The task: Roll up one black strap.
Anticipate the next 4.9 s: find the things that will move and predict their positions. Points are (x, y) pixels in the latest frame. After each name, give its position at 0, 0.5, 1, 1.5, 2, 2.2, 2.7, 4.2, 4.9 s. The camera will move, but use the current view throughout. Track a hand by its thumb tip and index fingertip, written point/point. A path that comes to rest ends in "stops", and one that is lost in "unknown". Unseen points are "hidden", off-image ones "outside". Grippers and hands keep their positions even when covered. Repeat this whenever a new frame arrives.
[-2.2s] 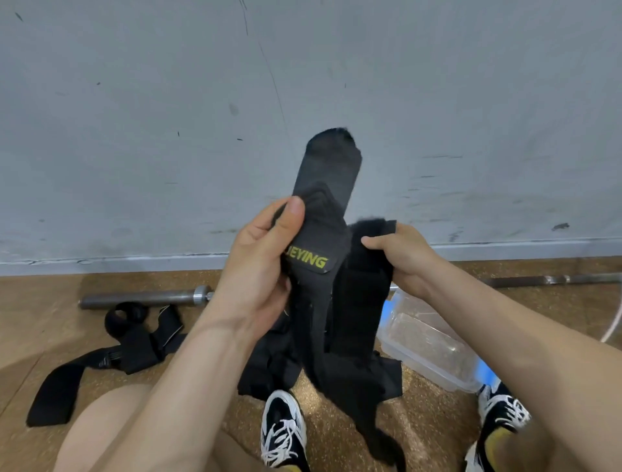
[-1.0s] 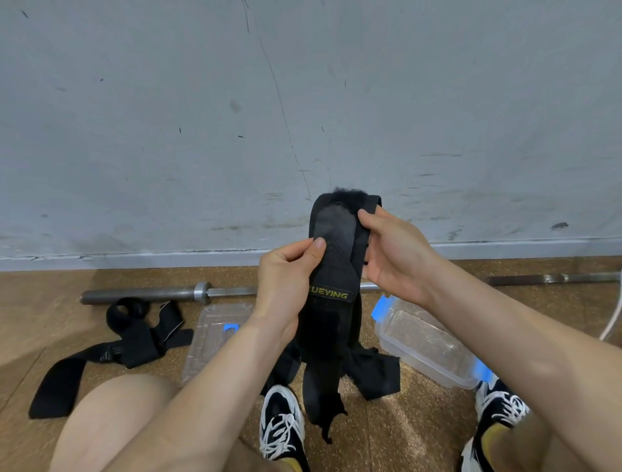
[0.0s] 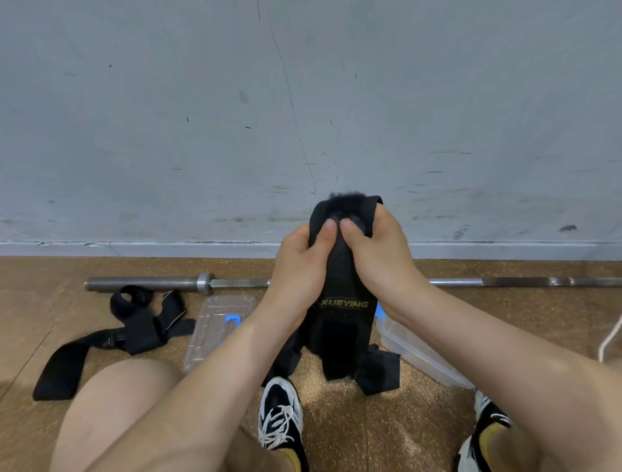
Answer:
black wrist strap with yellow XUEYING logo: (343, 277) (356, 290) (336, 255) (302, 224) (331, 279) (338, 286) (328, 251) (324, 261) (374, 253)
left hand: (330, 220)/(344, 230) (343, 225)/(336, 237) (335, 219)/(306, 202) (290, 205)/(265, 201) (280, 238)/(276, 187) (288, 211)/(297, 227) (308, 220)/(318, 212) (320, 239)/(333, 224) (345, 283)/(348, 267)
right hand: (347, 217)/(341, 209) (345, 207)/(334, 228) (332, 223)/(330, 231) (292, 272)/(304, 207) (348, 277)/(321, 259) (346, 250)/(321, 237) (339, 234)/(326, 251) (334, 239)/(311, 237) (410, 187)/(399, 165)

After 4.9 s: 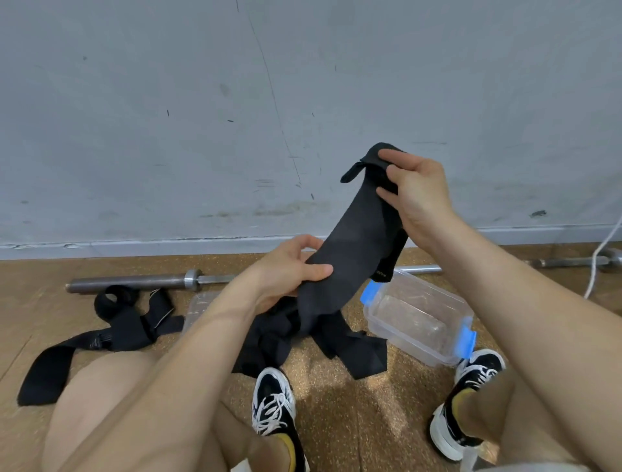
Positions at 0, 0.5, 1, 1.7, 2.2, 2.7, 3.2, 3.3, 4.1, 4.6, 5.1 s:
black wrist strap with yellow XUEYING logo: (358, 238) (367, 239) (351, 210) (336, 214) (334, 217) (334, 218) (342, 211) (341, 210) (328, 211) (331, 216) (329, 211)
left hand: (330, 268)/(333, 253) (327, 266)/(344, 249) (316, 251)/(312, 235) (310, 222)/(319, 212) (307, 222)/(312, 209) (313, 230)/(318, 208) (314, 229)/(326, 216) (311, 224)/(325, 210) (315, 222)/(311, 218) (314, 228)/(313, 206) (317, 212)/(311, 216)
right hand: (389, 174)/(379, 154) (343, 195)/(363, 177) (321, 232)/(353, 158) (323, 231)/(328, 194) (316, 230)/(328, 201) (323, 232)/(325, 201) (332, 229)/(336, 190) (332, 228)/(335, 188) (328, 222)/(323, 182) (335, 217)/(324, 191) (330, 228)/(328, 187)

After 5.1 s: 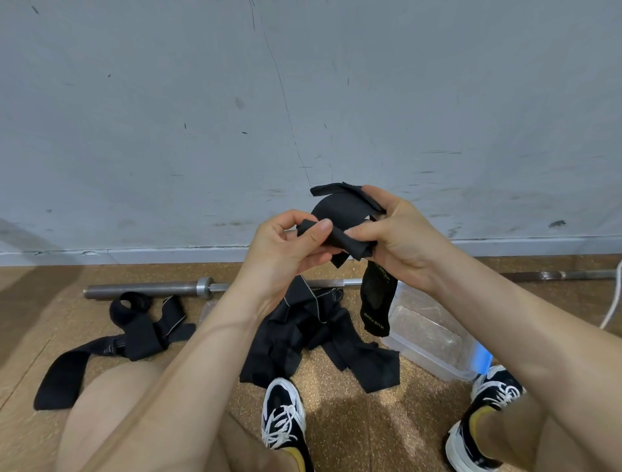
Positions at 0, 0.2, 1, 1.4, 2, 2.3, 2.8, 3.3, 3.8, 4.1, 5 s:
black wrist strap with yellow XUEYING logo: (342, 222) (340, 217) (338, 232) (344, 224) (337, 227) (349, 234) (354, 217) (337, 226) stops
left hand: (331, 223)/(324, 227) (329, 229)/(316, 228) (325, 232)/(326, 227) (330, 234)/(331, 222) (316, 232)/(307, 226) (331, 238)/(323, 232) (356, 231)/(349, 228) (328, 252)/(328, 234) (332, 257)/(330, 231) (315, 226)/(323, 228) (326, 227)/(324, 221)
right hand: (343, 239)/(342, 198) (333, 233)/(338, 195) (335, 250)/(331, 214) (347, 236)/(332, 208) (357, 188)/(338, 203) (367, 177)/(325, 211) (377, 177)/(352, 190) (323, 249)/(329, 199) (337, 255)/(328, 199) (338, 254)/(324, 201) (346, 241)/(322, 206)

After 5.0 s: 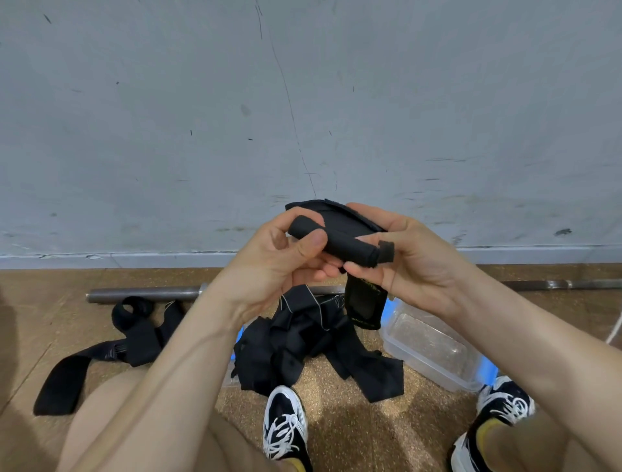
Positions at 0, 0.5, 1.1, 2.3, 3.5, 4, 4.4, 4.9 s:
black wrist strap with yellow XUEYING logo: (342, 238) (338, 242) (345, 239) (342, 236) (337, 238) (343, 231) (342, 238) (346, 227)
left hand: (334, 236)/(331, 230) (330, 239)/(312, 239) (343, 254)/(337, 230) (355, 266)/(324, 203) (323, 260)/(320, 215) (319, 212)/(318, 225) (331, 219)/(321, 229) (338, 217)/(340, 233)
right hand: (353, 250)/(329, 213) (346, 250)/(342, 206) (354, 239)/(339, 210) (347, 239)/(347, 208) (351, 247)/(331, 210) (354, 209)/(332, 228) (321, 260)/(320, 240) (341, 235)/(333, 222)

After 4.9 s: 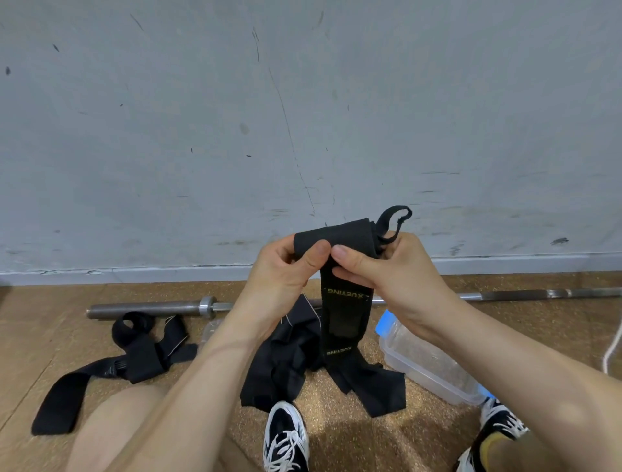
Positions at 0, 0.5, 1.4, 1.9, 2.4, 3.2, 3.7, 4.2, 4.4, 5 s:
black wrist strap with yellow XUEYING logo: (340, 243) (348, 248) (359, 233) (360, 288) (372, 272) (361, 266) (355, 253) (372, 270) (358, 263) (362, 249)
left hand: (331, 235)/(335, 249) (325, 235)/(335, 244) (340, 239)/(337, 247) (374, 249)/(367, 224) (360, 241)/(357, 226) (347, 240)/(345, 221) (343, 227)/(347, 229) (356, 241)/(351, 225) (351, 247)/(345, 220) (341, 249)/(346, 222)
right hand: (335, 251)/(328, 239) (331, 265)/(321, 245) (343, 238)/(373, 203) (361, 275)/(347, 255) (365, 248)/(358, 231) (358, 222)/(339, 235) (354, 227)/(351, 224) (355, 232)/(349, 210) (372, 215)/(346, 235) (374, 221)/(357, 202)

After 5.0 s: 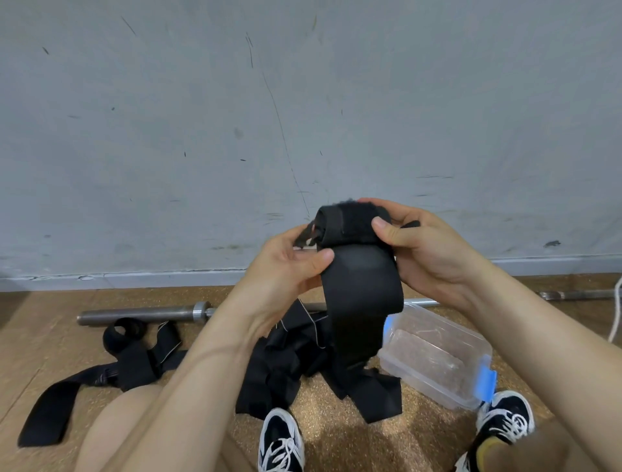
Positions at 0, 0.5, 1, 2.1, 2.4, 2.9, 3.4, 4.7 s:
black wrist strap with yellow XUEYING logo: (356, 255) (350, 255) (358, 261) (361, 240) (390, 254) (407, 276) (396, 303) (390, 309)
left hand: (335, 255)/(339, 228) (347, 256)/(343, 239) (337, 232)/(340, 219) (348, 263)/(352, 215) (400, 291)/(405, 247) (345, 258)/(369, 261) (384, 329)/(373, 301) (318, 318)/(322, 320)
right hand: (367, 227)/(351, 208) (354, 233)/(343, 211) (358, 236)/(348, 208) (355, 208)/(354, 228) (367, 231)/(365, 243) (389, 252)/(366, 225) (366, 281)/(345, 226) (371, 299)/(358, 267)

